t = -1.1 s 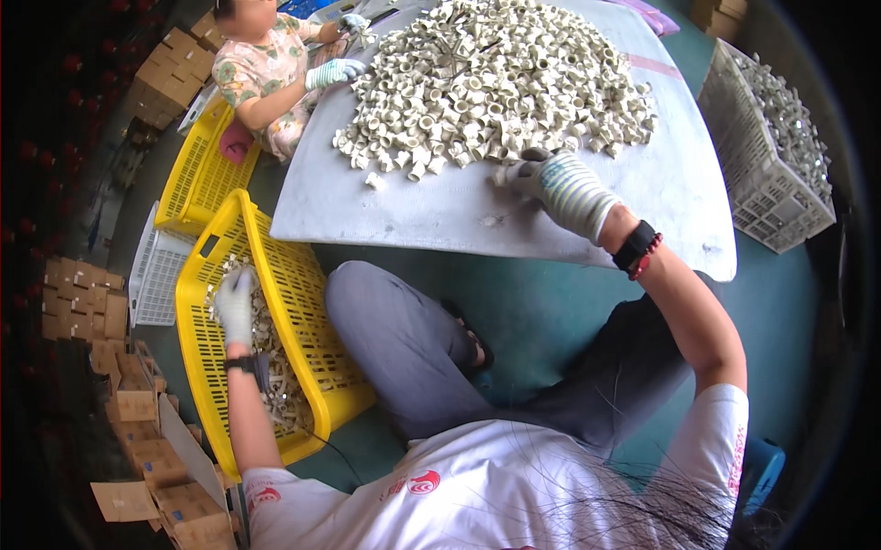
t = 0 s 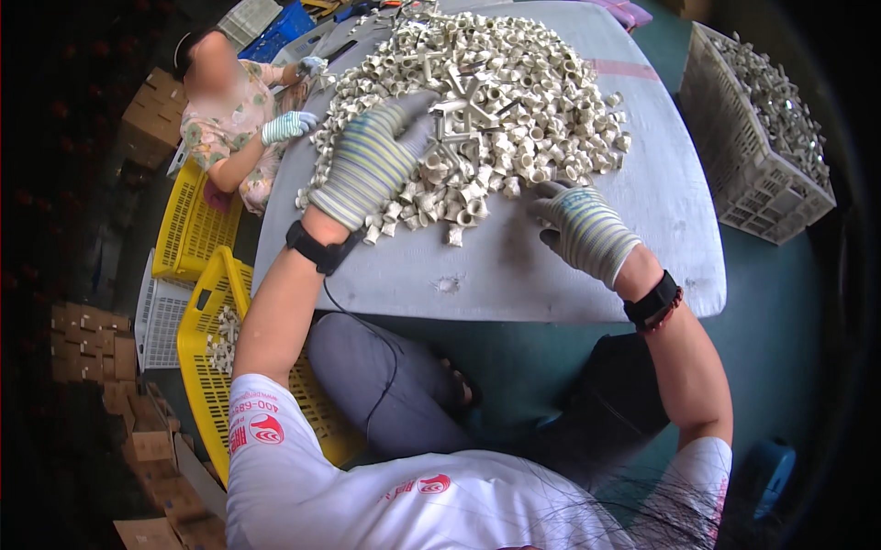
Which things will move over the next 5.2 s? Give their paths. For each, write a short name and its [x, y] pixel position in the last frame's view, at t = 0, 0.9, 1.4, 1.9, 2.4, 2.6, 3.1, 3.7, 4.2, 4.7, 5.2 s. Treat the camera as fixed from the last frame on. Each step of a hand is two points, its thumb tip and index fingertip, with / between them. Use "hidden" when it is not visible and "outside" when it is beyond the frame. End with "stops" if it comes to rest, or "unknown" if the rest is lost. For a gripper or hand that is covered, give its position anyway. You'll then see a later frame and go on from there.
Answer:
white star-shaped hub with metal strips: [461, 104] [423, 179] [404, 218] [425, 213] [435, 199] [425, 191] [409, 233] [446, 276] [445, 284] [446, 284] [452, 282]
small white plastic socket: hidden hidden hidden [516, 228] [512, 226] [511, 225] [506, 222] [482, 255] [478, 261] [480, 264] [472, 260]
left hand: [429, 123]/[430, 98] [426, 196]/[406, 163] [375, 197]/[366, 194] [377, 257]/[376, 221] [436, 232]/[410, 194] [424, 205]/[403, 162] [423, 225]/[399, 193] [470, 282]/[460, 251] [466, 283]/[456, 258] [461, 289]/[450, 262] [460, 290]/[448, 264]
right hand: [550, 233]/[536, 217] [556, 215]/[541, 199] [528, 204]/[522, 190] [529, 225]/[528, 220] [540, 229]/[535, 216] [540, 228]/[534, 215] [514, 233]/[501, 210] [487, 265]/[480, 238] [483, 271]/[476, 245] [482, 273]/[477, 252] [477, 270]/[467, 246]

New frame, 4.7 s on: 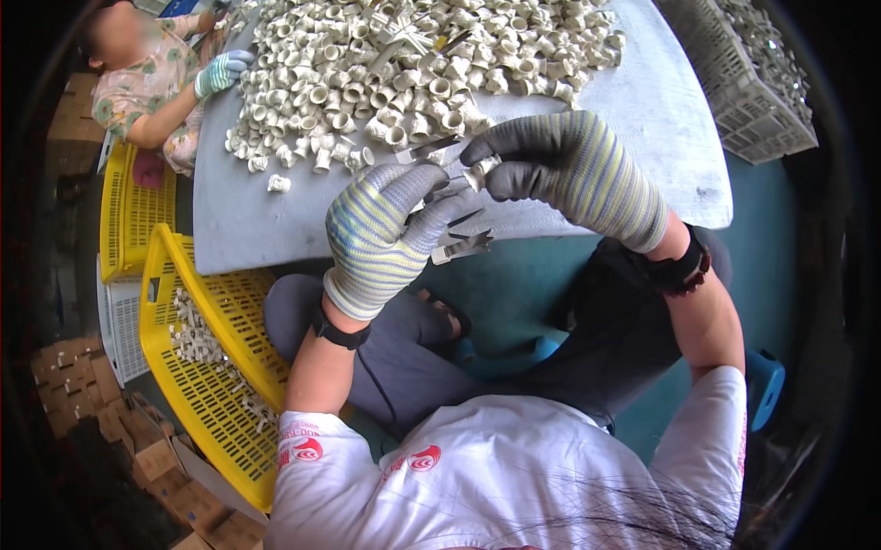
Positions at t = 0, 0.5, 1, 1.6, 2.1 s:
white star-shaped hub with metal strips: [431, 203] [441, 200] [422, 197] [393, 192] [414, 191]
small white plastic socket: [482, 170] [475, 165] [457, 185] [461, 197] [479, 207]
left hand: [455, 206]/[437, 174] [457, 208]/[439, 176] [427, 162]/[403, 122] [411, 175]/[390, 145] [440, 192]/[417, 152]
right hand: [488, 182]/[473, 157] [485, 177]/[465, 148] [470, 196]/[447, 169] [490, 125]/[487, 112] [518, 126]/[511, 116]

